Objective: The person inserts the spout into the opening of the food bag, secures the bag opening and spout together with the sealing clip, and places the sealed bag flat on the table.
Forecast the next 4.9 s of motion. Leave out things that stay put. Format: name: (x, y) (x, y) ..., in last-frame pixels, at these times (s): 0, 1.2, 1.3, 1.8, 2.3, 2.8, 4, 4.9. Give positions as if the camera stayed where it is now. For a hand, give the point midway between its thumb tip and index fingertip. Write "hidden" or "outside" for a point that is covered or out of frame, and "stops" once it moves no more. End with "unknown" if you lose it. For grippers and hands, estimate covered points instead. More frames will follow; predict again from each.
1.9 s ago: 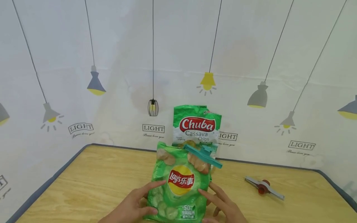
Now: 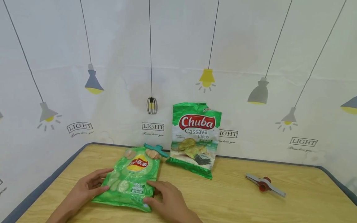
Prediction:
gray sealing clip: (266, 185) (266, 185) (266, 185) (262, 183) (264, 183) (266, 183) (257, 181) (218, 204)
red capped spout: (265, 185) (265, 185) (265, 185) (265, 185) (265, 185) (265, 185) (257, 182) (219, 204)
left hand: (115, 173) (149, 175) (161, 183) (200, 210) (198, 205) (198, 209) (197, 208) (189, 189)
right hand: (148, 185) (217, 191) (226, 189) (261, 179) (271, 178) (270, 178) (263, 182) (226, 198)

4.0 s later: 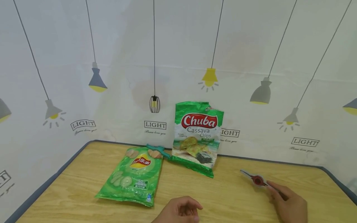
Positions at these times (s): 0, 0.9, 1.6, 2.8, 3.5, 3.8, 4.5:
gray sealing clip: (258, 180) (220, 202) (212, 212) (210, 212) (212, 211) (208, 209) (209, 213)
red capped spout: (258, 181) (220, 202) (212, 212) (210, 211) (213, 211) (209, 210) (209, 207)
left hand: (199, 205) (190, 187) (194, 197) (193, 200) (194, 198) (193, 196) (192, 200)
right hand: (264, 181) (227, 197) (221, 204) (219, 204) (221, 204) (216, 207) (219, 208)

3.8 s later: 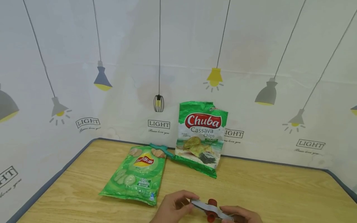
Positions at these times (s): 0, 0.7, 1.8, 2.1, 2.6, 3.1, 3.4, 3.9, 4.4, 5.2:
gray sealing clip: (211, 209) (213, 214) (210, 212) (209, 210) (218, 207) (243, 200) (242, 200) (247, 199) stops
red capped spout: (212, 210) (212, 207) (209, 217) (207, 217) (211, 216) stops
left hand: (196, 196) (195, 200) (195, 201) (194, 198) (191, 186) (187, 174) (184, 150) (175, 138) (177, 141) (180, 143)
right hand: (219, 208) (222, 208) (221, 215) (223, 215) (230, 203) (251, 200) (248, 199) (224, 214) (209, 218) (208, 215)

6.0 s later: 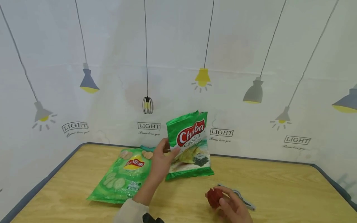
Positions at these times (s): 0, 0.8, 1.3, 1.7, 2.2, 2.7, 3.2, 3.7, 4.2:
Chuba cassava chips bag: (190, 147) (190, 154) (187, 164) (183, 167) (182, 167) (178, 168) (181, 168) stops
red capped spout: (215, 197) (234, 158) (231, 137) (220, 146) (219, 151) (214, 153) (213, 150) (205, 151) (207, 149)
left hand: (180, 142) (168, 139) (165, 143) (163, 144) (164, 142) (159, 139) (163, 134) (191, 150) (194, 147)
right hand: (215, 187) (233, 153) (231, 134) (220, 141) (218, 145) (211, 148) (210, 147) (204, 148) (204, 146)

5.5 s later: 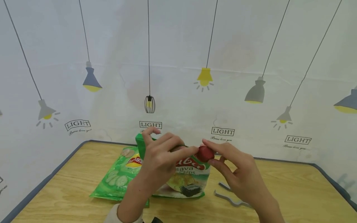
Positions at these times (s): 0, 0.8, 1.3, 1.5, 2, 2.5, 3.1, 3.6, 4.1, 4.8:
red capped spout: (205, 153) (206, 150) (213, 151) (212, 151) (213, 152) (213, 154) (213, 155) (214, 157) (213, 159) (209, 155)
left hand: (191, 147) (190, 144) (194, 143) (194, 143) (192, 144) (195, 146) (198, 152) (202, 153) (201, 155) (195, 151)
right hand: (206, 151) (206, 148) (211, 146) (210, 146) (212, 145) (209, 150) (206, 153) (208, 155) (206, 156) (237, 160)

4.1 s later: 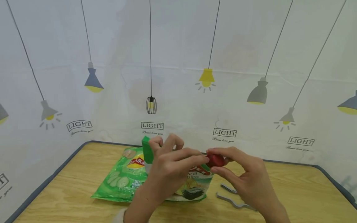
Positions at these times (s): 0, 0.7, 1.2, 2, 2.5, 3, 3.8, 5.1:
Chuba cassava chips bag: (190, 177) (188, 176) (186, 176) (183, 178) (184, 178) (184, 177) (184, 177) (183, 180)
gray sealing clip: (233, 198) (233, 198) (233, 198) (237, 201) (239, 202) (235, 188) (229, 173) (193, 175)
red capped spout: (216, 161) (212, 157) (210, 157) (208, 158) (208, 158) (208, 157) (208, 157) (209, 160)
left hand: (203, 156) (197, 153) (197, 153) (192, 151) (192, 152) stops
right hand: (209, 158) (240, 162) (246, 194) (246, 200) (247, 200) (247, 189) (255, 167) (224, 163)

